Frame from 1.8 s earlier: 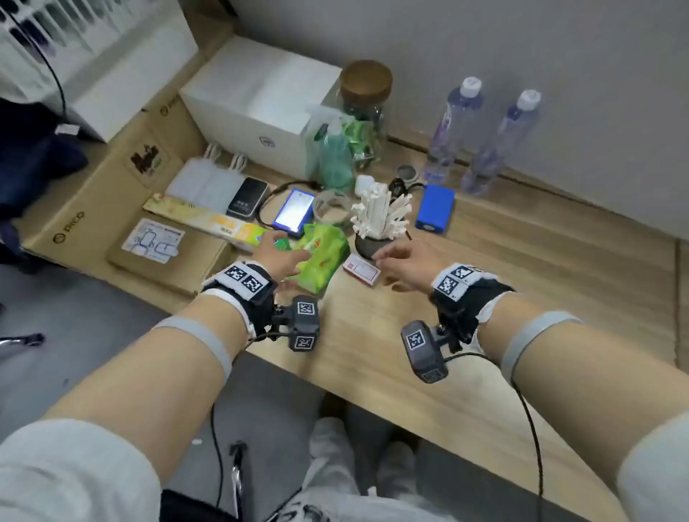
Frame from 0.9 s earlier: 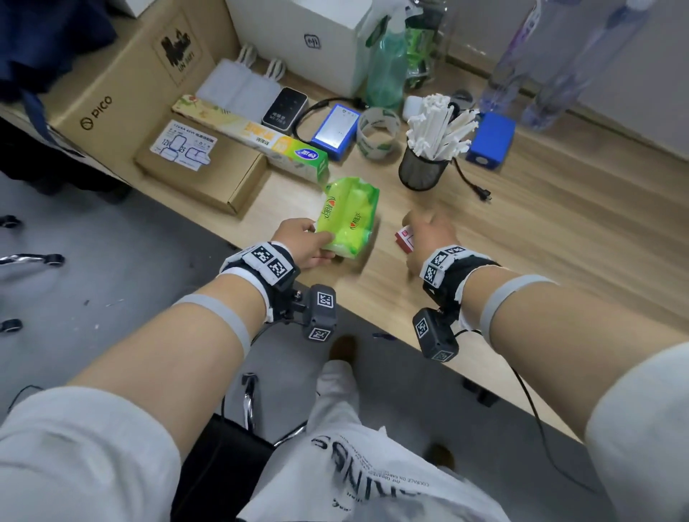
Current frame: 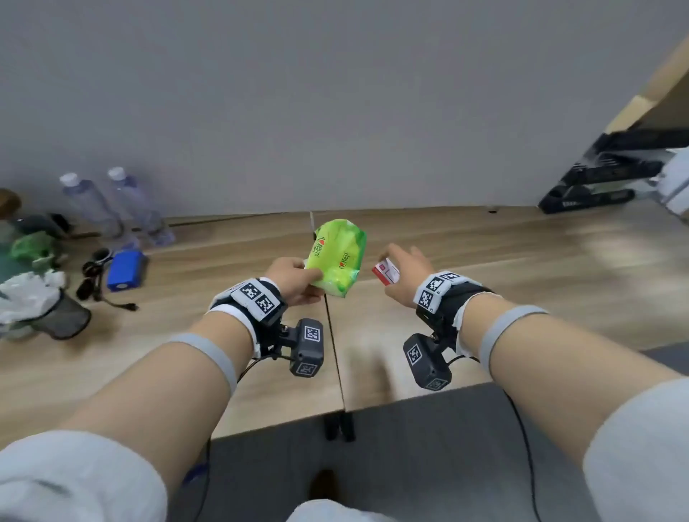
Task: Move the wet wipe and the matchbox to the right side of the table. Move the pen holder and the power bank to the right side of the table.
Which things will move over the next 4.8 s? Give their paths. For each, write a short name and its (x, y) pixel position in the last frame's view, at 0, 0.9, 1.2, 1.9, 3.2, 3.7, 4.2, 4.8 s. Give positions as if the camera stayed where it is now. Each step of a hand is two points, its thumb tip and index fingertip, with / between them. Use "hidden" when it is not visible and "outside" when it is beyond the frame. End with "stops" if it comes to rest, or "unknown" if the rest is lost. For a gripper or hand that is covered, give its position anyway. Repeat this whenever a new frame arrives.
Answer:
green wet wipe pack: (337, 256) (616, 243) (627, 240) (632, 219) (660, 200) (659, 200) (659, 200) hidden
red and white matchbox: (385, 271) outside outside outside outside (659, 198) (682, 185) outside
left hand: (319, 277)/(319, 274) (604, 251)/(598, 246) (613, 244)/(613, 238) (615, 222)/(622, 218) (653, 201)/(638, 193) (606, 211)/(612, 208) (620, 208)/(621, 207) (533, 293)/(544, 283)
right hand: (392, 287)/(384, 262) outside/(681, 251) outside outside/(683, 228) (685, 234)/(678, 225) (626, 221)/(618, 211) (641, 220)/(631, 209) (549, 267)/(534, 264)

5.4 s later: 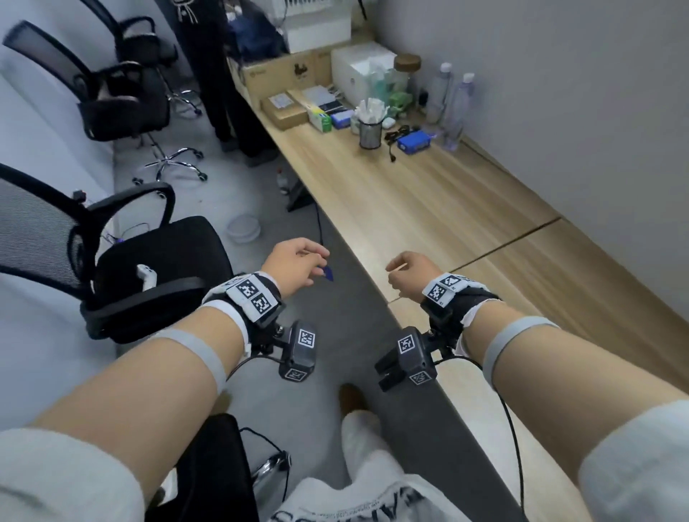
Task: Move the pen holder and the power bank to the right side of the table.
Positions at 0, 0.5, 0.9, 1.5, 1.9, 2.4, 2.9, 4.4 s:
black mesh pen holder with white straws: (370, 125) (370, 125) (370, 125) (370, 125) (378, 117) (377, 113) (377, 116) (682, 350)
plain blue power bank with lead: (415, 141) (415, 141) (415, 141) (415, 141) (414, 133) (421, 132) (411, 144) outside
left hand: (317, 259)/(328, 257) (275, 164)/(284, 162) (296, 125)/(301, 122) (364, 118)/(358, 103) (382, 124)/(376, 111) (380, 126)/(374, 105) (380, 131)/(375, 121) (670, 394)/outside
right hand: (390, 275)/(385, 272) (323, 175)/(316, 174) (337, 145)/(333, 148) (385, 148)/(398, 149) (388, 138)/(422, 133) (393, 141)/(424, 130) (397, 163)/(418, 145) (675, 503)/outside

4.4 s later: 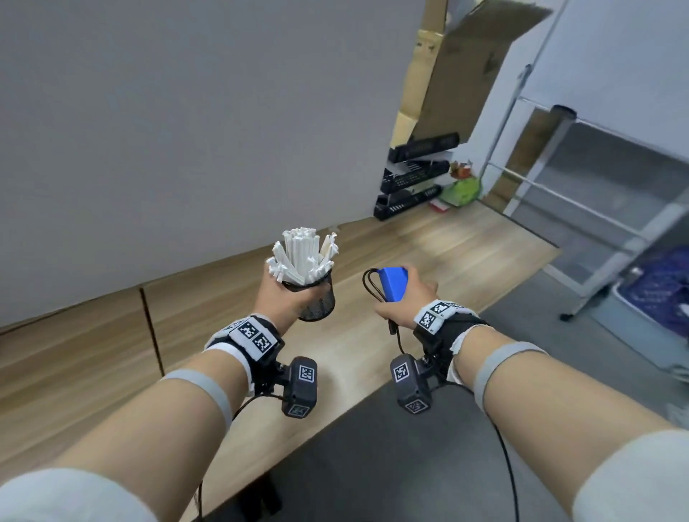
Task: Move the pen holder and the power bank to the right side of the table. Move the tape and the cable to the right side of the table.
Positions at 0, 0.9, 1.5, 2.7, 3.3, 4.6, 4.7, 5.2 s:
black mesh pen holder with white straws: (307, 277) (413, 221) (425, 207) (427, 195) stops
plain blue power bank with lead: (393, 283) (479, 234) (482, 219) (480, 211) stops
left hand: (327, 289)/(301, 260) (429, 226)/(408, 219) (440, 215)/(415, 212) (342, 262)/(335, 261) outside outside outside outside
right hand: (380, 308)/(402, 269) (479, 247)/(480, 225) (486, 230)/(480, 212) (388, 257)/(377, 248) (189, 428)/(173, 416) outside outside outside

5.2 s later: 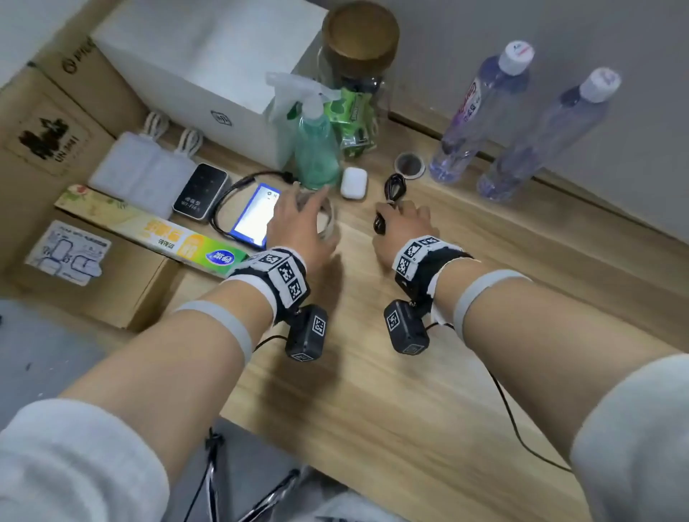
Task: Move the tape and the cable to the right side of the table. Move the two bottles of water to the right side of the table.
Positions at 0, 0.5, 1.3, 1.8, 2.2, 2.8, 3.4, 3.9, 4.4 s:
clear tape roll: (318, 217) (341, 259) outside outside outside outside outside outside outside
coiled black cable: (390, 200) (429, 262) outside outside outside outside outside outside outside
left hand: (334, 234)/(322, 187) (358, 276)/(353, 239) outside outside outside outside outside outside outside
right hand: (385, 240)/(380, 209) (433, 300)/(447, 263) outside outside outside outside outside outside outside

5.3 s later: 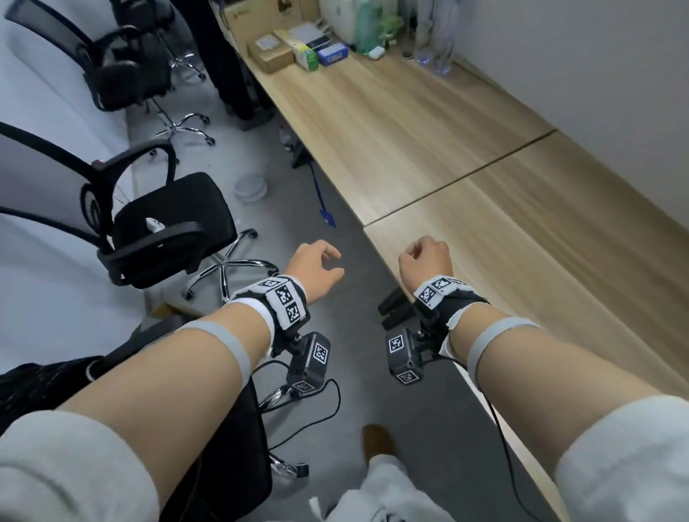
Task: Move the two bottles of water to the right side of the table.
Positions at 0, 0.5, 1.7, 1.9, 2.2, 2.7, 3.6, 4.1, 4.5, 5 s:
water bottle with white cap and pink label: (424, 32) (424, 32) (424, 32) (424, 32) (424, 32) (428, 27) (600, 161) outside outside outside
water bottle with white cap: (445, 35) (445, 35) (445, 35) (445, 35) (445, 35) (448, 31) (627, 222) outside outside outside
left hand: (340, 270)/(337, 259) (345, 205)/(343, 198) (350, 56)/(351, 52) (381, 41)/(380, 35) (419, 12)/outside (428, 19)/(431, 9) (597, 174)/(624, 146) outside outside outside
right hand: (410, 256)/(408, 256) (417, 198)/(413, 199) (382, 61)/(380, 62) (405, 47)/(415, 45) (430, 22)/(462, 21) (438, 20)/(455, 16) (613, 205)/(667, 216) outside outside outside

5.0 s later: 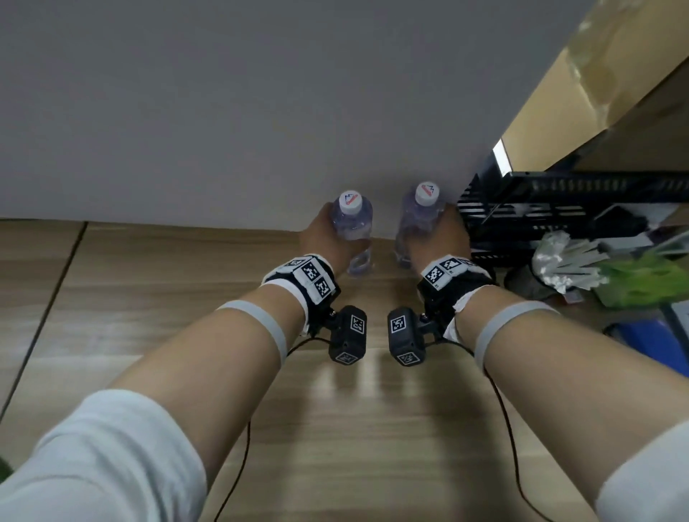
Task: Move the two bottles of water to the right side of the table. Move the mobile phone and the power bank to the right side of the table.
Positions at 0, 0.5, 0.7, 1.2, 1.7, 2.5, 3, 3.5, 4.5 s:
water bottle with white cap and pink label: (353, 229) (373, 214) (382, 216) (368, 223) hidden hidden hidden hidden hidden
left hand: (368, 239)/(346, 212) (387, 224)/(363, 205) (387, 227)/(361, 207) (219, 267)/(213, 261) outside outside outside outside outside
right hand: (412, 222)/(426, 214) (418, 229)/(447, 217) (417, 234)/(446, 236) (297, 268)/(305, 286) outside outside outside outside outside

